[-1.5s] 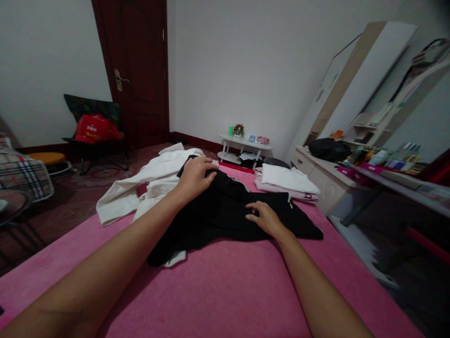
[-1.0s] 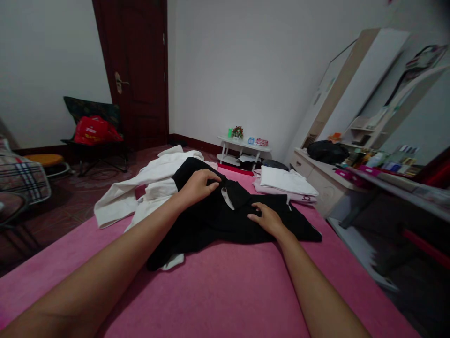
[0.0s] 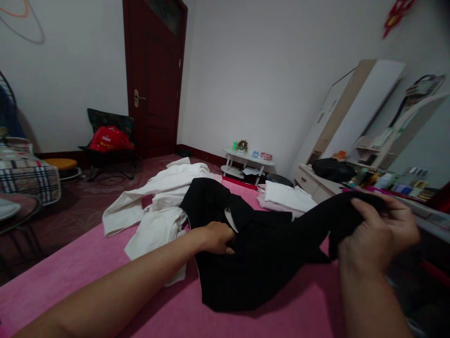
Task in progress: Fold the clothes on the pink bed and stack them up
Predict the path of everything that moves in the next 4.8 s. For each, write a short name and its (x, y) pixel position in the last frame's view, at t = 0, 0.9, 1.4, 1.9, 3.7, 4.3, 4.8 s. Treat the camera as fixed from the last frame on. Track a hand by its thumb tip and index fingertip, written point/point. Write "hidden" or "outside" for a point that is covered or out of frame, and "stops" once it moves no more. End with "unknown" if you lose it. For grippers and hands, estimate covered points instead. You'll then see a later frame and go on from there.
black garment: (250, 246) (234, 258) (237, 262) (207, 219) (190, 187) (186, 199) (180, 198)
left hand: (230, 253)/(231, 249) (241, 230)/(238, 228) (238, 250)/(238, 251) (186, 156)/(188, 146) (204, 127)/(196, 112) (225, 232)/(231, 214) (191, 240)/(199, 246)
right hand: (351, 197)/(375, 196) (251, 232)/(249, 235) (255, 241)/(245, 234) unknown

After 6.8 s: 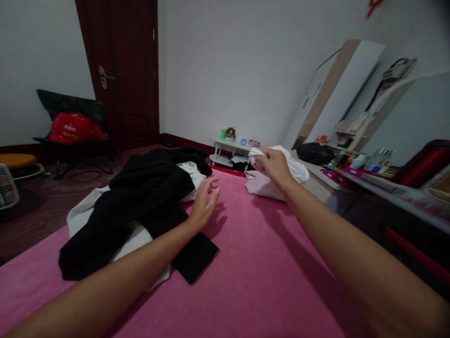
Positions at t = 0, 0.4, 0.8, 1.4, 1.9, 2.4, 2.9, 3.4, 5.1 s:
white long-sleeved top: (285, 164) (219, 243) (216, 246) (251, 231) (253, 231) (232, 223) (226, 218) (229, 218) (223, 228)
left hand: (217, 190)/(219, 180) (219, 203)/(220, 197) (228, 224)/(223, 221) (221, 199)/(225, 189) (243, 272)/(249, 236) (268, 303)/(264, 287) (203, 207)/(206, 203) (220, 229)/(220, 218) (220, 185)/(208, 186)
right hand: (248, 163)/(242, 165) (241, 200)/(234, 197) (240, 221)/(235, 212) (282, 182)/(289, 175) (258, 220)/(264, 220) (220, 217)/(211, 213) (248, 207)/(247, 201) (241, 208)/(242, 200) (244, 221)/(241, 217)

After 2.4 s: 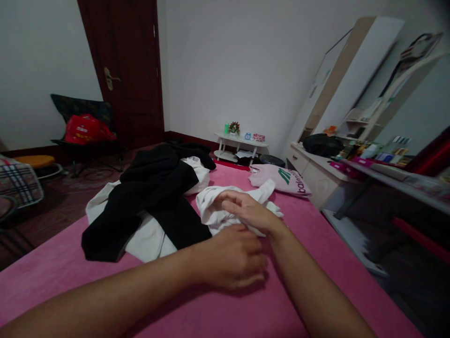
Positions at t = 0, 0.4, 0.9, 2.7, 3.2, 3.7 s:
white long-sleeved top: (232, 208) (229, 209) (232, 208) (225, 215) (269, 201) (176, 139)
left hand: (267, 281)/(264, 268) (207, 198)/(210, 195) (223, 218)/(223, 208) (219, 174)/(209, 176) (261, 258)/(266, 218) (164, 78)/(157, 53)
right hand: (220, 204)/(213, 201) (251, 199)/(249, 192) (243, 199)/(244, 191) (246, 211)/(244, 207) unknown

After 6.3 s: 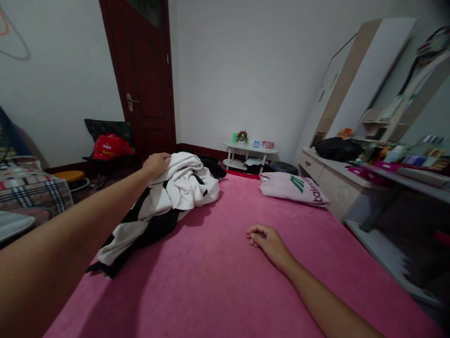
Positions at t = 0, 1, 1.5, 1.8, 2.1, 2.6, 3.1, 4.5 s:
light pink printed sweatshirt: (292, 189) (287, 188) (287, 186) (287, 185) (284, 180) (225, 224) (223, 223) (212, 265)
left hand: (170, 158)/(170, 157) (248, 227)/(248, 214) (248, 226)/(248, 213) (249, 226)/(248, 213) (249, 225)/(249, 209) (200, 173)/(207, 170) (213, 177)/(217, 175) (213, 192)/(222, 183)
right hand: (250, 234)/(247, 235) (316, 198)/(320, 195) unknown

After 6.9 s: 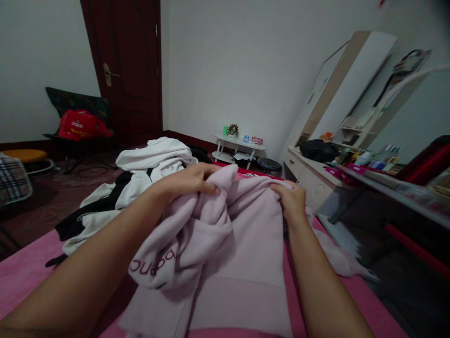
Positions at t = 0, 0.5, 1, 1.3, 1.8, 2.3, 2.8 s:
light pink printed sweatshirt: (229, 244) (238, 201) (223, 222) (223, 222) (252, 183) (239, 199) (242, 200)
right hand: (266, 188)/(268, 188) (353, 172)/(357, 180) (265, 212)/(261, 188) (262, 217)/(256, 206) (298, 169)/(309, 164) (284, 223)/(269, 205) (286, 218)/(275, 214)

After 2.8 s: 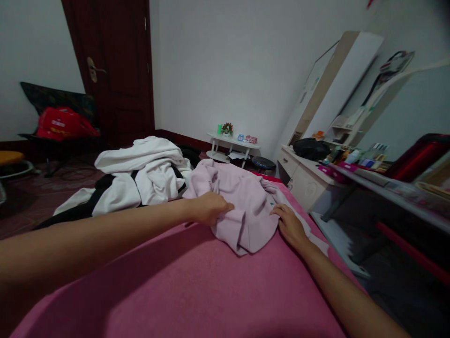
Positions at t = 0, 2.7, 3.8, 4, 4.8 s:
light pink printed sweatshirt: (236, 202) (228, 248) (217, 245) (213, 243) (228, 237)
left hand: (217, 222)/(226, 217) (204, 221)/(206, 187) (137, 116)/(130, 114) (181, 144)/(184, 143) (207, 160)/(207, 161)
right hand: (280, 219)/(270, 215) (245, 195)/(244, 190) (228, 207)/(227, 194) (234, 198)/(234, 191) (278, 195)/(283, 195)

